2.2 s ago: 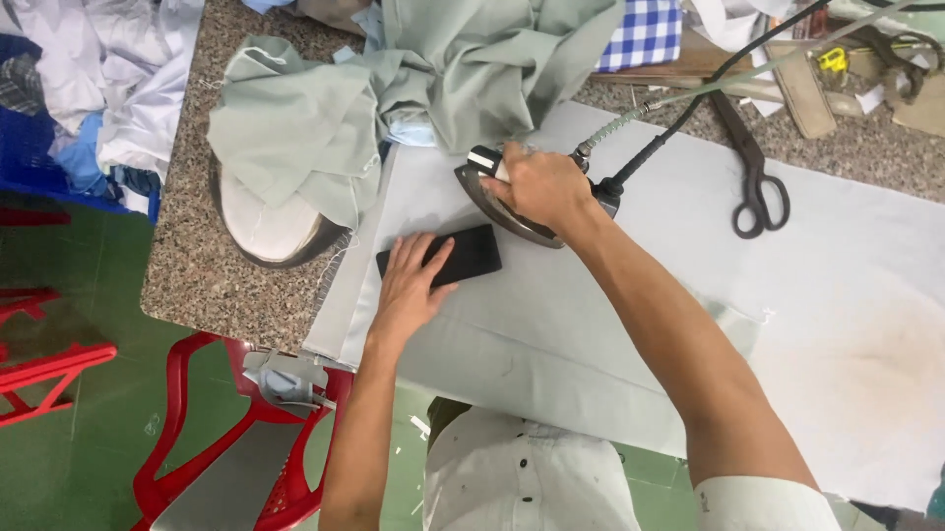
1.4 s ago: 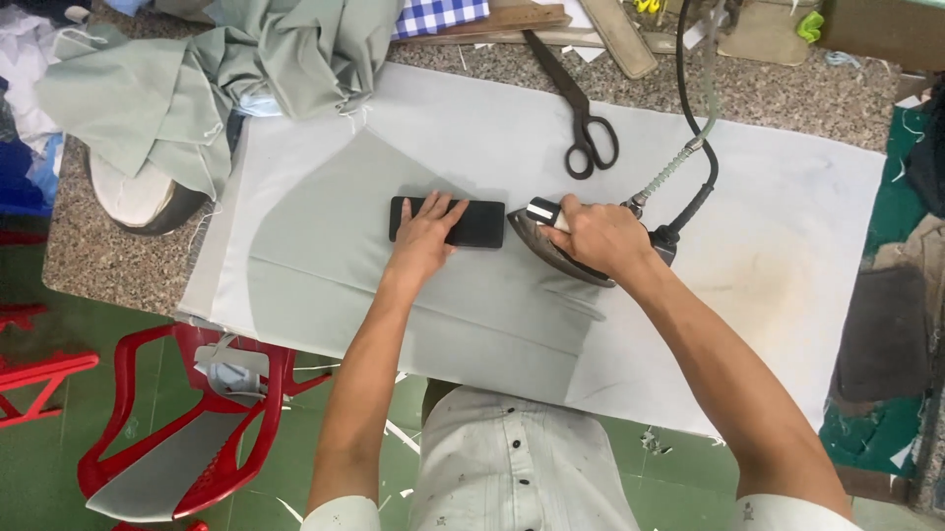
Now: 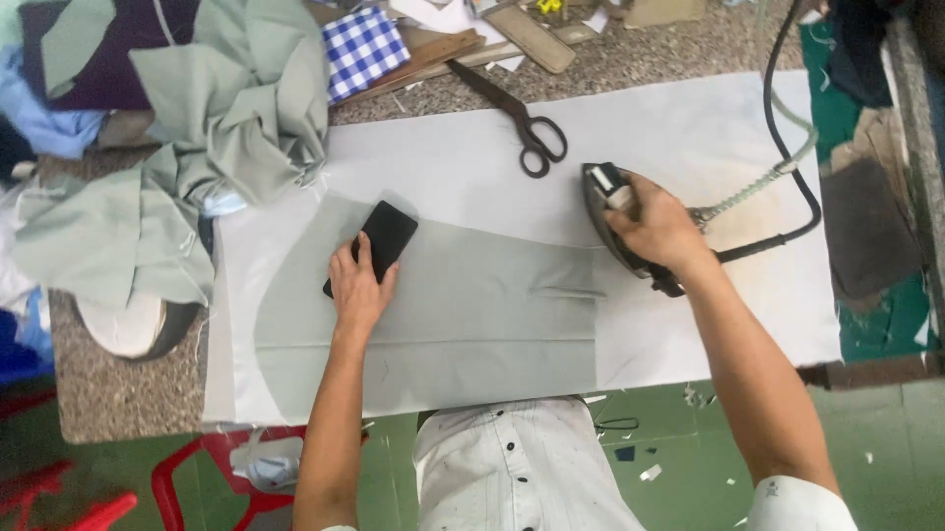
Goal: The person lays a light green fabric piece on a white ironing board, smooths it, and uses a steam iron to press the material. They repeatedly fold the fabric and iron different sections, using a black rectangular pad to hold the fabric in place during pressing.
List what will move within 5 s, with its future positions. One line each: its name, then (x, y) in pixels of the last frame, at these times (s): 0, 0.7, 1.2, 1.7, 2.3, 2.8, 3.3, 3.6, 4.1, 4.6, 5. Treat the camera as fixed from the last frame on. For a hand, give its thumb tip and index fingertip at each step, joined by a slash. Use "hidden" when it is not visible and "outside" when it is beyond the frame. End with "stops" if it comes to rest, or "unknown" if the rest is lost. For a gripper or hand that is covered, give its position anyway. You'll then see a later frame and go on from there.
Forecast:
steam iron: (628, 226) (452, 354) (518, 365) (536, 341) (545, 332) (542, 326) (544, 328) (546, 317) (563, 306) (591, 305) (609, 303)
black rectangular pad: (374, 248) (386, 238) (386, 239) (388, 238) (377, 243) (377, 243) (382, 251) (446, 324) (465, 320) (465, 320) (474, 340)
light green fabric sleeve piece: (421, 313) (421, 313) (421, 313) (421, 313) (422, 309) (416, 310) (397, 312) stops
left hand: (395, 268)/(366, 237) (399, 260)/(380, 219) (399, 262)/(379, 221) (399, 262)/(380, 221) (541, 245)/(554, 236) (497, 266)/(491, 262) (391, 279)/(389, 242) (438, 349)/(458, 322) (462, 349)/(476, 318) (462, 349)/(475, 317) (468, 364)/(489, 340)
right hand: (605, 218)/(626, 178) (421, 343)/(456, 345) (523, 339)/(545, 361) (544, 306)/(563, 332) (552, 299)/(571, 321) (552, 297)/(570, 321) (554, 297)/(575, 320) (554, 293)/(575, 316) (577, 279)/(599, 303) (608, 276)/(632, 299) (621, 275)/(644, 298)

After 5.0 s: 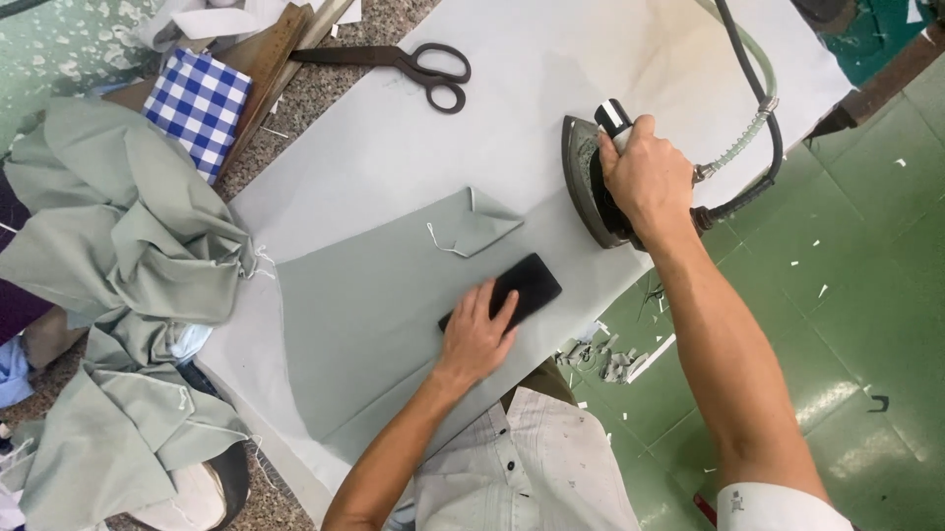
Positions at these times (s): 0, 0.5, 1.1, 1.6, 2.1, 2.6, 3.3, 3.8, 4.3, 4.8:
steam iron: (605, 177) (646, 92) (657, 79) (652, 79) (655, 74) (659, 71) (511, 217) (507, 245) (556, 202) (530, 229)
black rectangular pad: (503, 299) (593, 206) (456, 360) (407, 361) (407, 361) (407, 361) (354, 365) (363, 359) stops
light green fabric sleeve piece: (406, 317) (406, 317) (406, 317) (435, 309) (451, 307) stops
left hand: (513, 322)/(517, 289) (612, 226)/(596, 194) (483, 359)/(455, 354) (512, 204)/(507, 236) (620, 205)/(604, 183) (666, 174)/(633, 141) (401, 329)/(374, 336) (650, 131)/(586, 158) (697, 123)/(666, 126) (640, 138)/(613, 144)
right hand: (599, 143)/(635, 149) (630, 55)/(669, 47) (631, 50)/(661, 27) (626, 49)/(658, 29) (630, 46)/(656, 24) (720, 100)/(700, 53) (507, 232)/(477, 206) (488, 271)/(478, 238) (533, 231)/(531, 197) (507, 248)/(507, 212)

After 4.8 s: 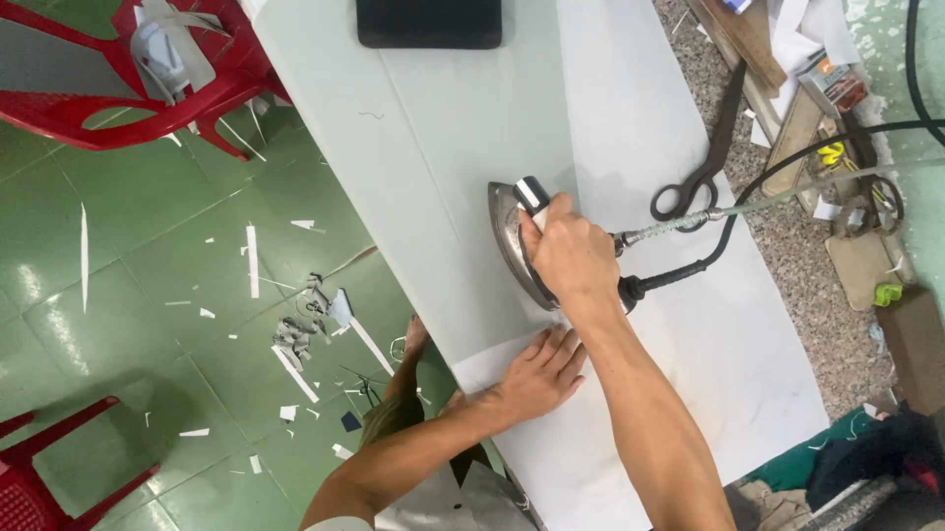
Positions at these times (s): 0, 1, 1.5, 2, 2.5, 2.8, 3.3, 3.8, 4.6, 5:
steam iron: (534, 246) (548, 284) (569, 274) (571, 279) (566, 286) (569, 299) (586, 359) (649, 408) (633, 389) (532, 112)
black rectangular pad: (430, 21) (430, 21) (443, 14) (415, 85) (431, 140) (431, 141) (528, 194) (558, 290) (468, 48) outside
left hand: (583, 375)/(586, 348) (510, 402)/(516, 388) (459, 57)/outside (419, 118)/(414, 61) (442, 174)/(425, 116) (442, 178)/(432, 115) (498, 213)/(559, 204) (523, 296)/(585, 306) (455, 91)/(486, 46) outside
right hand: (523, 217)/(557, 227) (534, 245)/(563, 261) (542, 252)/(571, 261) (533, 265)/(567, 259) (543, 269)/(564, 269) (557, 281)/(573, 283) (577, 344)/(595, 349) (614, 435)/(666, 433) (652, 370)/(671, 382) (518, 79)/(545, 117)

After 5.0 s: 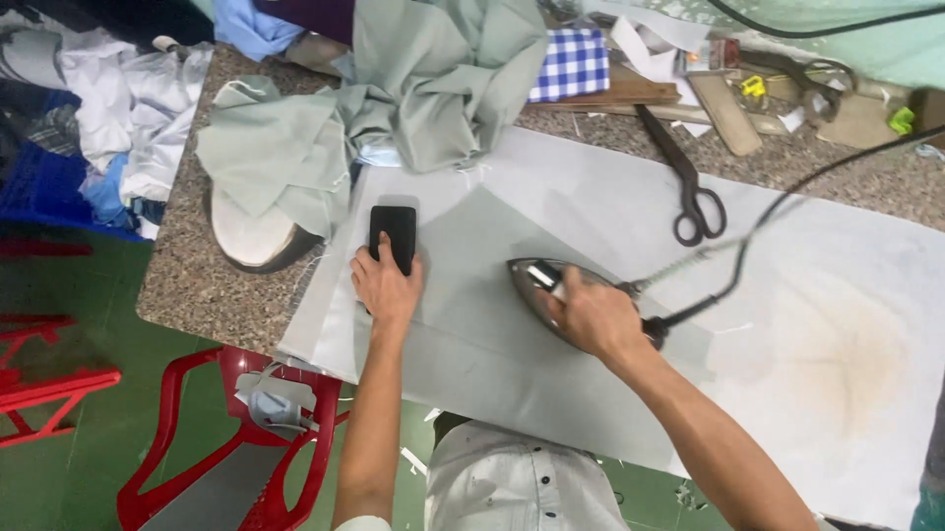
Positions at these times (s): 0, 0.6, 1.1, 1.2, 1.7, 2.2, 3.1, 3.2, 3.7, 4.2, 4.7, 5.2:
steam iron: (569, 302) (499, 214) (596, 283) (615, 291) (686, 327) (788, 367) (836, 385) (832, 388) (812, 409) (681, 438) (702, 373) (711, 369)
black rectangular pad: (391, 251) (376, 251) (420, 257) (438, 261) (537, 280) (629, 318) (587, 296) (554, 294) (525, 308) (525, 308) (536, 309) (546, 309)
light green fabric sleeve piece: (509, 324) (509, 324) (509, 324) (509, 324) (509, 324) (509, 324) (509, 324) (509, 324) (509, 324) (475, 321) (465, 310) (465, 310)
left hand: (416, 257)/(385, 236) (403, 255)/(367, 239) (441, 273)/(420, 238) (453, 279)/(445, 242) (536, 311)/(565, 263) (624, 349)/(659, 305) (596, 324)/(606, 279) (569, 321)/(570, 277) (634, 324)/(644, 301) (619, 343)/(622, 328) (550, 331)/(568, 291) (557, 329)/(577, 292)
right hand: (545, 297)/(575, 293) (476, 191)/(507, 192) (572, 268)/(598, 259) (587, 279)/(614, 269) (655, 321)/(674, 308) (772, 350)/(791, 347) (830, 403)/(878, 370) (836, 374)/(869, 353) (817, 385)/(841, 377) (701, 420)/(724, 428) (728, 342)/(736, 370) (742, 340)/(749, 368)

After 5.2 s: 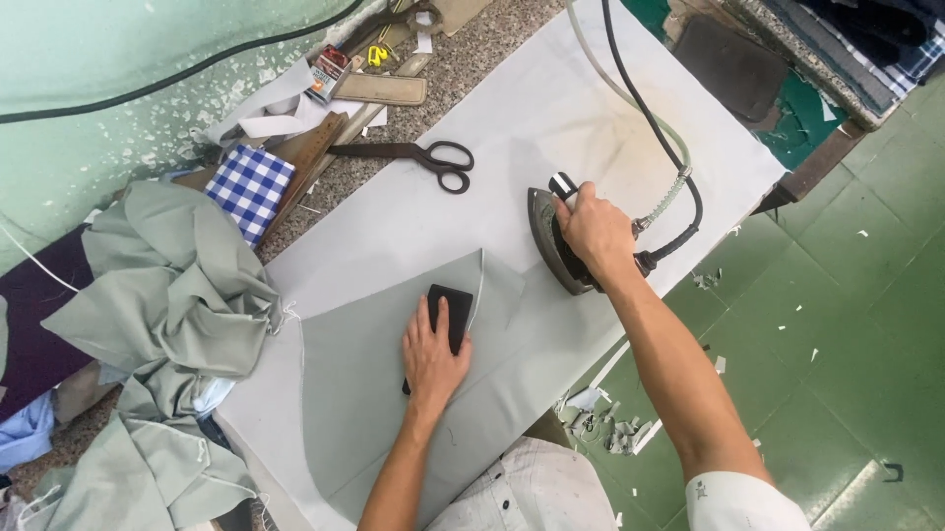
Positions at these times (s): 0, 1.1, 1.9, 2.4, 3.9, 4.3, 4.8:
steam iron: (569, 239) (603, 205) (609, 163) (595, 128) stops
black rectangular pad: (440, 335) (535, 273) (535, 92) stops
light green fabric sleeve piece: (421, 376) (421, 376) (427, 377) (439, 351) (456, 356) (451, 331) (454, 336)
left hand: (464, 335)/(443, 300) (552, 292)/(551, 257) (469, 315)/(455, 309) (433, 390)/(400, 381) (414, 408)/(407, 410) (450, 438)/(450, 444) (344, 450)/(317, 437)
right hand: (557, 204)/(584, 211) (594, 178)/(614, 179) (594, 143)/(615, 129) (503, 332)/(492, 317) (566, 267)/(563, 261) (551, 273)/(545, 262) (536, 238)/(523, 222)

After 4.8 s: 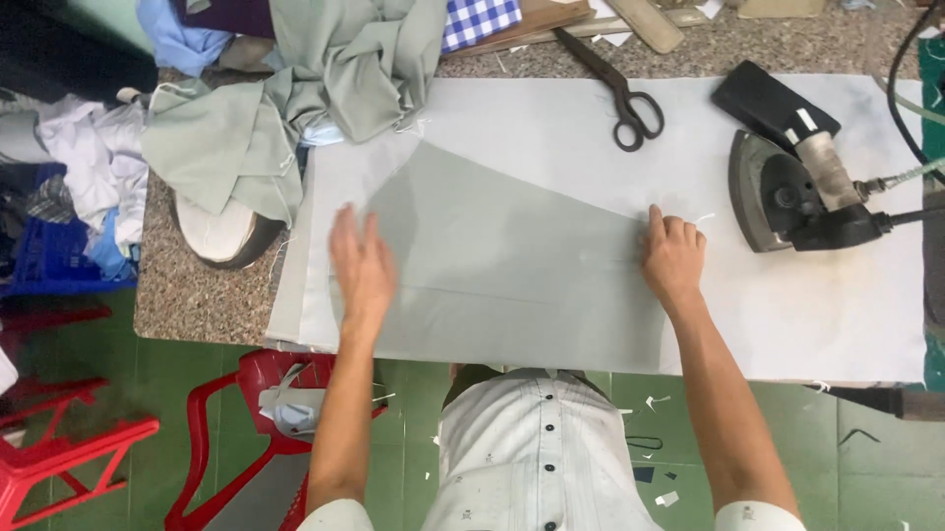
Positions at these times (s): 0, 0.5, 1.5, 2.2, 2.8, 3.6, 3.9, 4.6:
light green fabric sleeve piece: (502, 268) (503, 293) (507, 325) (495, 317) (516, 295) (517, 250) (517, 248) (509, 261)
left hand: (378, 246)/(372, 216) (500, 228)/(500, 230) (391, 265)/(384, 262) (281, 237)/(267, 202) (394, 202)/(384, 197) (472, 283)/(458, 257) (447, 298)/(439, 281) (432, 338)/(414, 319)
right hand: (649, 239)/(651, 217) (641, 292)/(643, 292) (637, 323)/(648, 317) (644, 317)/(651, 306) (672, 281)/(674, 274) (611, 317)/(627, 291) (618, 327)/(632, 307) (622, 359)/(639, 340)

